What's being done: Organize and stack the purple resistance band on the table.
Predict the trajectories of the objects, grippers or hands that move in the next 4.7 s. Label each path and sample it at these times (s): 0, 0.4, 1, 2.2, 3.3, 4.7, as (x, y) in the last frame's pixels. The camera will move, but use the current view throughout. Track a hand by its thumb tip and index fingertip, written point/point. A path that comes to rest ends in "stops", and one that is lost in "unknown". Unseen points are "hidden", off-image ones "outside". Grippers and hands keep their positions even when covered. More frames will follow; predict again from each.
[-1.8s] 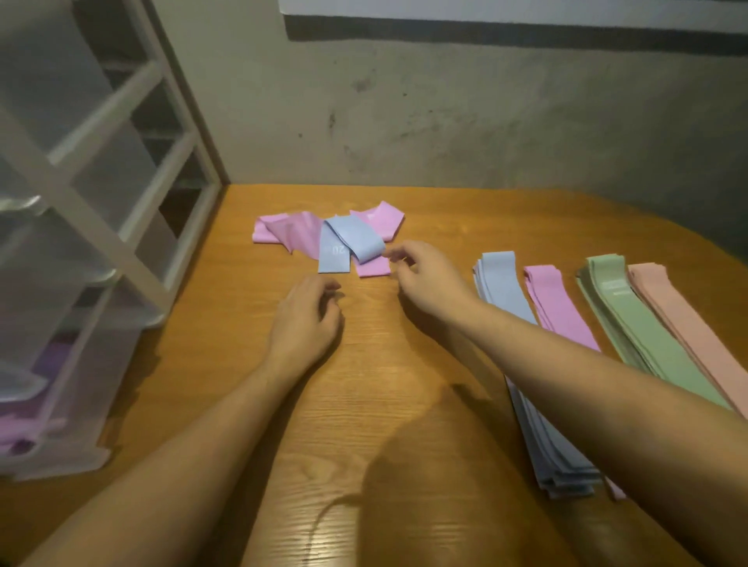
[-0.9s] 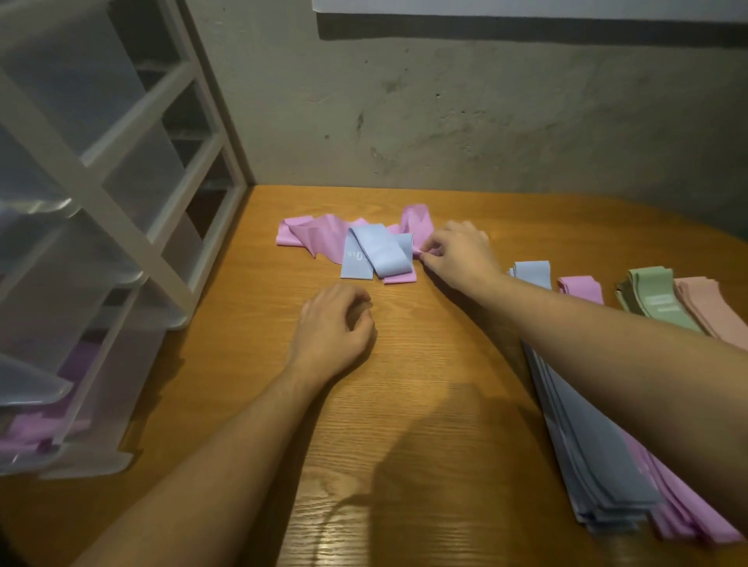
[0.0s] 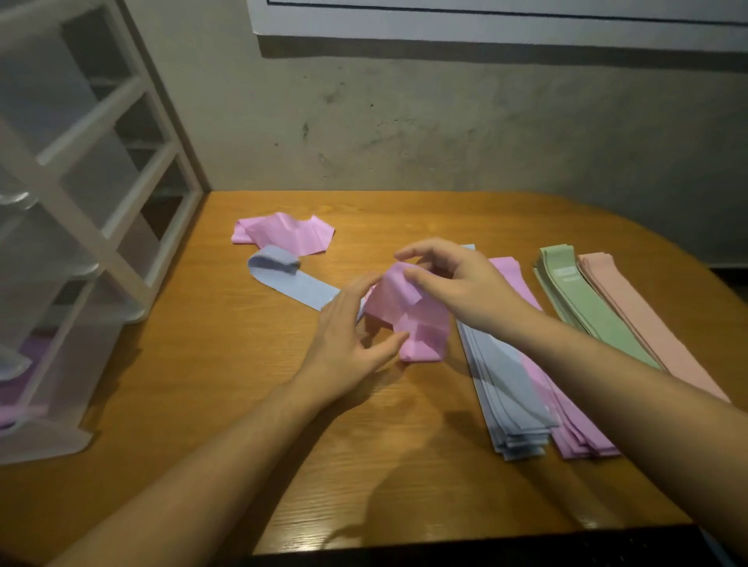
purple resistance band: (409, 311) (437, 310) (422, 327) (446, 335) (534, 319) (553, 258)
left hand: (400, 329)/(380, 276) (415, 318)/(409, 315) (429, 298)/(438, 288) (456, 285)/(454, 280) (554, 216)/(575, 213) (511, 158)/(525, 146)
right hand: (407, 271)/(396, 256) (448, 273)/(439, 234) (434, 294)/(423, 273) (465, 302)/(472, 289) (573, 242)/(528, 240) (599, 351)/(617, 323)

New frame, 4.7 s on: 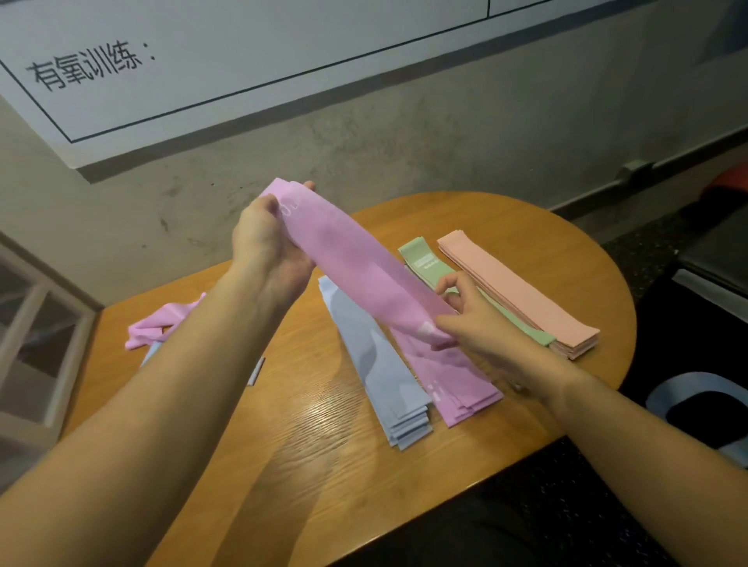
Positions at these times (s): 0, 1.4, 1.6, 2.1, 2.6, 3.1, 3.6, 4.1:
purple resistance band: (362, 267) (415, 314) (420, 325) (420, 338) (411, 321) stops
light blue resistance band: (152, 352) (152, 352) (152, 352) (152, 352) (152, 352) (197, 367) (176, 367) (153, 373)
left hand: (284, 205)/(301, 188) (367, 259)/(364, 245) (370, 263)/(376, 242) (371, 274)/(383, 261) (344, 283)/(350, 272) (215, 373)/(210, 345) (203, 388)/(202, 371) (188, 382)/(185, 375)
right hand: (434, 325)/(434, 297) (474, 360)/(471, 339) (474, 373)/(462, 354) (466, 382)/(461, 360) (433, 361)/(427, 349) (292, 364)/(290, 364) (233, 348)/(223, 343) (182, 340)/(168, 309)

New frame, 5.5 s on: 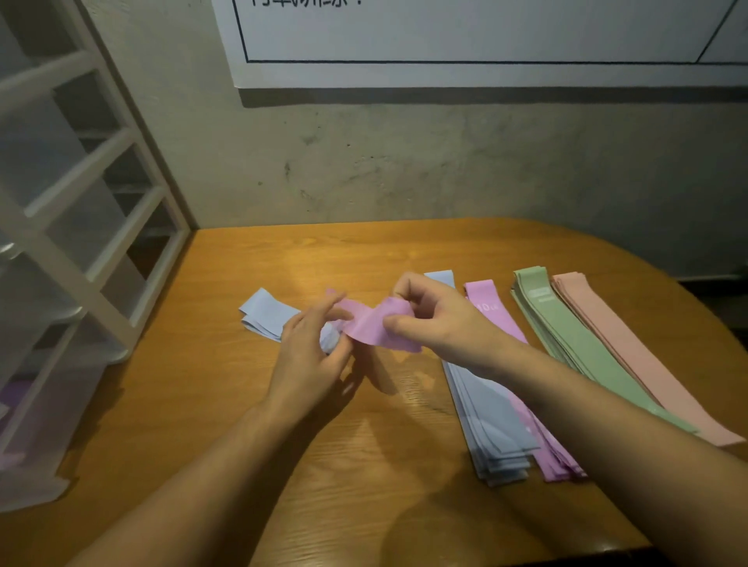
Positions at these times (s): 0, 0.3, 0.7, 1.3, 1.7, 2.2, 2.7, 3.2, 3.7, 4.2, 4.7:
purple resistance band: (376, 323) (414, 326) (410, 338) (388, 386) (380, 399) (387, 379) (400, 360) (399, 350) (394, 321) (430, 321) (508, 328)
left hand: (359, 340)/(349, 300) (373, 344)/(377, 337) (333, 308)/(338, 306) (367, 308)/(373, 320) (365, 332)/(354, 324) (370, 368)/(366, 343) (361, 344)/(385, 320) (381, 308)/(410, 275) (387, 267)/(405, 266) (379, 244)/(392, 238) (458, 256)/(463, 242)
right hand: (382, 325)/(400, 315) (430, 313)/(446, 310) (453, 324)/(442, 294) (412, 331)/(401, 334) (391, 365)/(385, 386) (424, 338)/(425, 341) (419, 312)/(422, 307) (409, 297)/(413, 285) (403, 310)/(404, 291) (441, 331)/(438, 332) (537, 366)/(540, 350)

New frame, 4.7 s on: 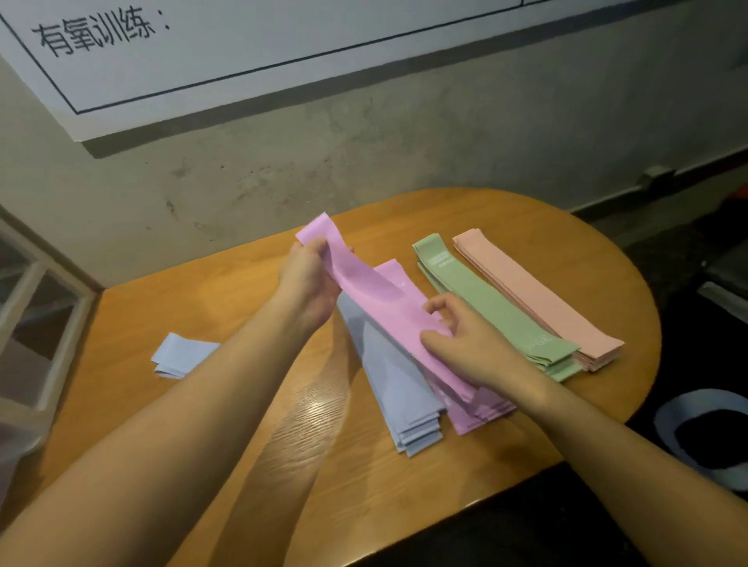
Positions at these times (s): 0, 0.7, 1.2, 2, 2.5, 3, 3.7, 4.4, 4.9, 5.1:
purple resistance band: (387, 306) (433, 328) (416, 315) stops
light blue resistance band: (183, 355) (183, 355) (183, 355) (183, 355) (187, 368) (215, 375) (237, 383) (270, 404) (275, 352) (278, 328)
left hand: (333, 250)/(336, 235) (387, 259)/(402, 249) (382, 261)/(384, 244) (204, 400)/(198, 375) (207, 407)/(203, 391) (233, 403)/(202, 353) (240, 365)/(225, 373) (270, 331)/(296, 322) (258, 292)/(281, 294) (245, 275)/(276, 281)
right hand: (422, 334)/(420, 318) (453, 361)/(442, 337) (445, 355)/(437, 327) (273, 379)/(263, 372) (234, 374)/(230, 360) (210, 349)/(217, 328) (233, 338)/(242, 341) (282, 326)/(273, 334) (284, 309)/(283, 323) (291, 350)/(293, 325)

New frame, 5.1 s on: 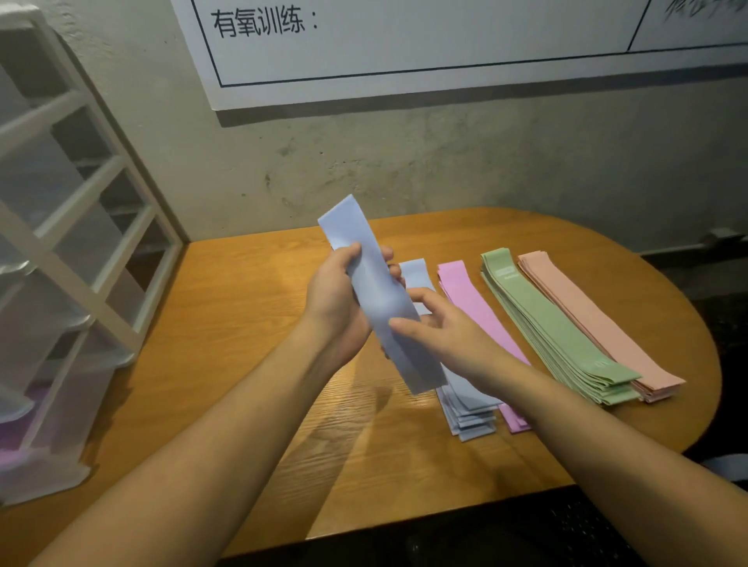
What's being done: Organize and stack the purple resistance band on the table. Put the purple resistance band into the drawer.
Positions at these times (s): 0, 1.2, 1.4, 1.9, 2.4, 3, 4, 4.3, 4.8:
light blue resistance band: (381, 296) (452, 321) (447, 329) (443, 337) (429, 321) stops
left hand: (363, 245)/(389, 255) (412, 264)/(405, 255) (418, 266)/(411, 255) (413, 278)/(406, 262) (416, 309)/(408, 298) (412, 339)/(410, 334) outside outside/(30, 440) (4, 445)/(18, 442)
right hand: (390, 317)/(390, 298) (473, 344)/(465, 311) (457, 346)/(459, 306) (459, 356)/(461, 321) (462, 346)/(459, 320) (432, 336)/(435, 309) (122, 400)/(109, 398) (110, 399)/(95, 400) (120, 389)/(109, 390)

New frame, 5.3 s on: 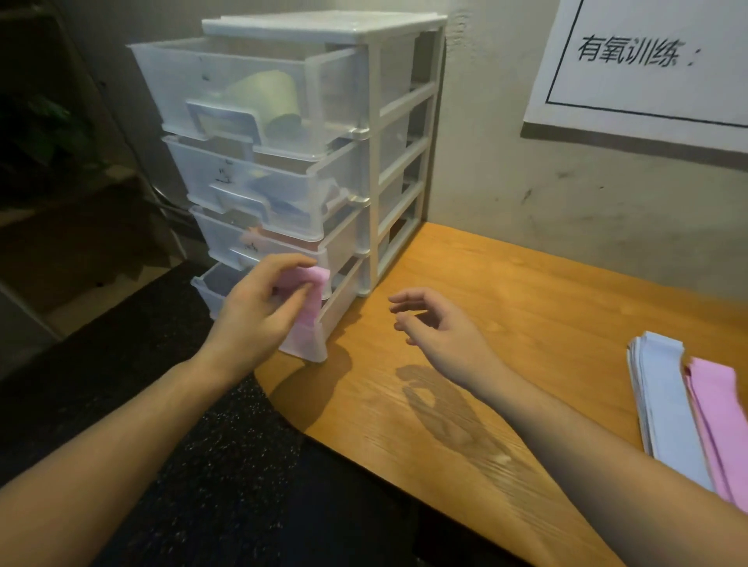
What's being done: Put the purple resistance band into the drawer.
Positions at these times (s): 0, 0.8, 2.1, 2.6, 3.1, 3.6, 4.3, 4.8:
purple resistance band: (304, 298) (515, 404) (653, 415) (708, 387) outside outside outside (734, 474)
left hand: (311, 292)/(320, 264) (500, 304)/(499, 291) (626, 349)/(644, 339) outside/(709, 344) outside outside (735, 354)/(737, 345) (713, 368)/(726, 362)
right hand: (396, 309)/(387, 298) (492, 318)/(499, 320) (688, 363)/(710, 354) outside outside outside outside outside

